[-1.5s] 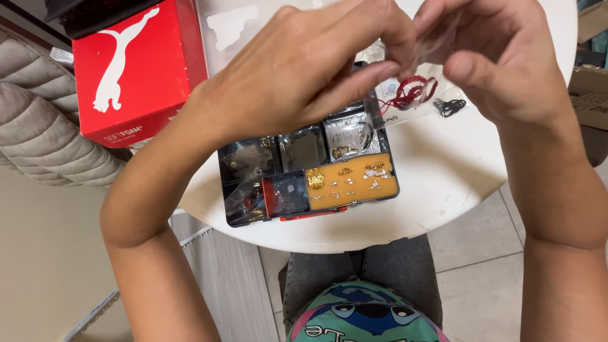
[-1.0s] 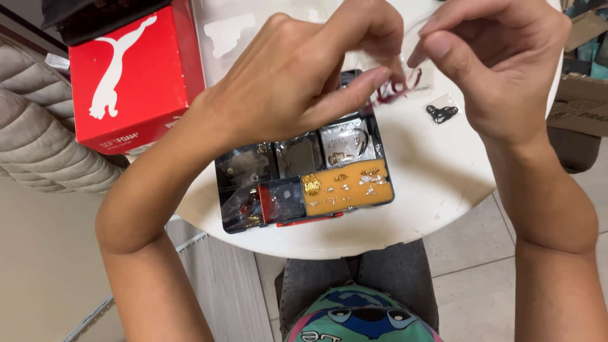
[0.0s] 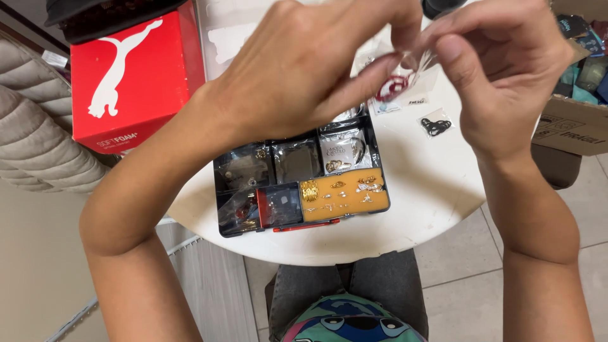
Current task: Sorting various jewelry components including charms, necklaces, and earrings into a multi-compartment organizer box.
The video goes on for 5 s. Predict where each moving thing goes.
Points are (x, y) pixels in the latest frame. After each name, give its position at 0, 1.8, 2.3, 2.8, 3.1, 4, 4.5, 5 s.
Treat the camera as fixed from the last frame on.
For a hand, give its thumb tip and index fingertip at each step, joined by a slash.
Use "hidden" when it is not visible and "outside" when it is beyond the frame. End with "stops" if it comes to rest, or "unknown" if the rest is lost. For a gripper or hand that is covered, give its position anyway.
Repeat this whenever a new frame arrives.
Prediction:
clear bag with red cord bracelet: (395, 84) (424, 122) stops
clear bag with white logo card: (341, 153) (341, 153) (331, 151) (349, 99) (373, 97) (467, 118) (457, 137) (470, 143)
gold chain: (335, 165) (335, 165) (338, 163) (345, 116) (371, 112) hidden hidden hidden
left hand: (394, 58)/(398, 43) (264, 174)/(259, 173) (305, 112)/(299, 109) (323, 84)/(334, 80) (371, 102)/(373, 101) (448, 119)/(442, 113) (449, 138)/(444, 120) (450, 139)/(445, 143)
right hand: (443, 34)/(450, 28) (438, 108)/(458, 110) (351, 161)/(352, 133) (383, 101)/(388, 85) (400, 100)/(405, 91) (446, 150)/(447, 138) (452, 149)/(449, 145) (457, 147)/(455, 145)

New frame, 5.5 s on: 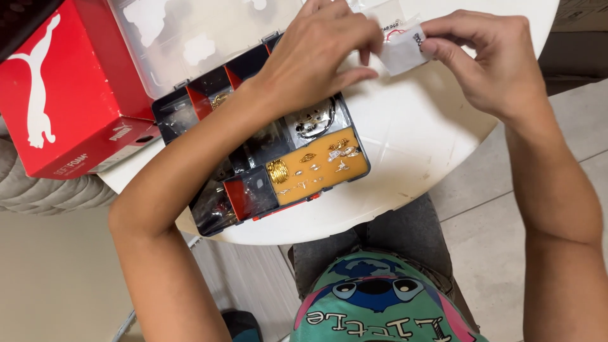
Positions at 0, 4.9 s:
right hand: (421, 42)/(417, 31) (376, 69)/(377, 62)

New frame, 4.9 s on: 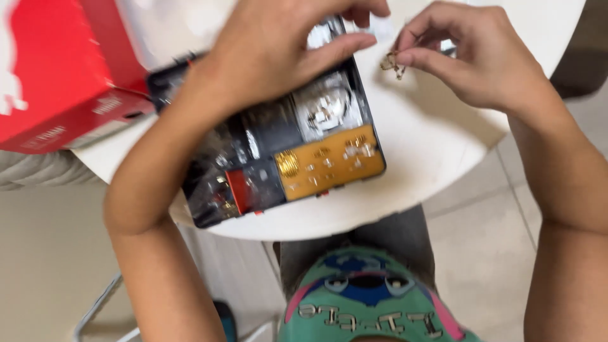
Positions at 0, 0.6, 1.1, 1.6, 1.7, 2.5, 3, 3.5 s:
gold chain: (392, 64) outside outside outside outside (373, 8) hidden hidden
right hand: (397, 60)/(399, 53) outside outside outside outside outside/(373, 30) (379, 1)/(392, 28) outside/(388, 25)

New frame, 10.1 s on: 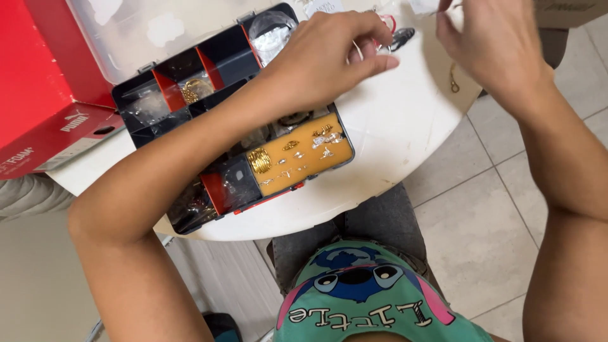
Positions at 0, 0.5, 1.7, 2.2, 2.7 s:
clear bag with white logo card: hidden (375, 8) (338, 33) (360, 29) (338, 27)
gold chain: (427, 69) (431, 87) hidden hidden hidden
left hand: (395, 62)/(388, 51) (372, 41)/(345, 54) (342, 29)/(385, 40) (366, 22)/(394, 19) outside/(375, 38)

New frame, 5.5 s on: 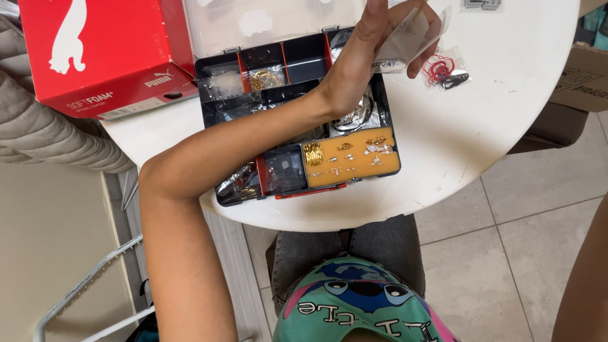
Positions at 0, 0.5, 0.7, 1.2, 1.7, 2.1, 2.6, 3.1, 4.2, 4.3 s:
clear bag with white logo card: (407, 38) (399, 35) (400, 34) (407, 31) (418, 78) (432, 117) (436, 139) (429, 127) (479, 65) (479, 65)
gold chain: hidden hidden (388, 58) (397, 81) (405, 102) (414, 139) (427, 158) (415, 141) (478, 74) (478, 74)
left hand: (374, 2)/(426, 53) (368, 1)/(422, 46) (366, 3)/(425, 45) (422, 7)/(452, 29) (467, 60)/outside (471, 83)/(477, 41) (494, 96)/(508, 87) (488, 84)/(499, 62) (117, 184)/(127, 167) (124, 178)/(126, 178)

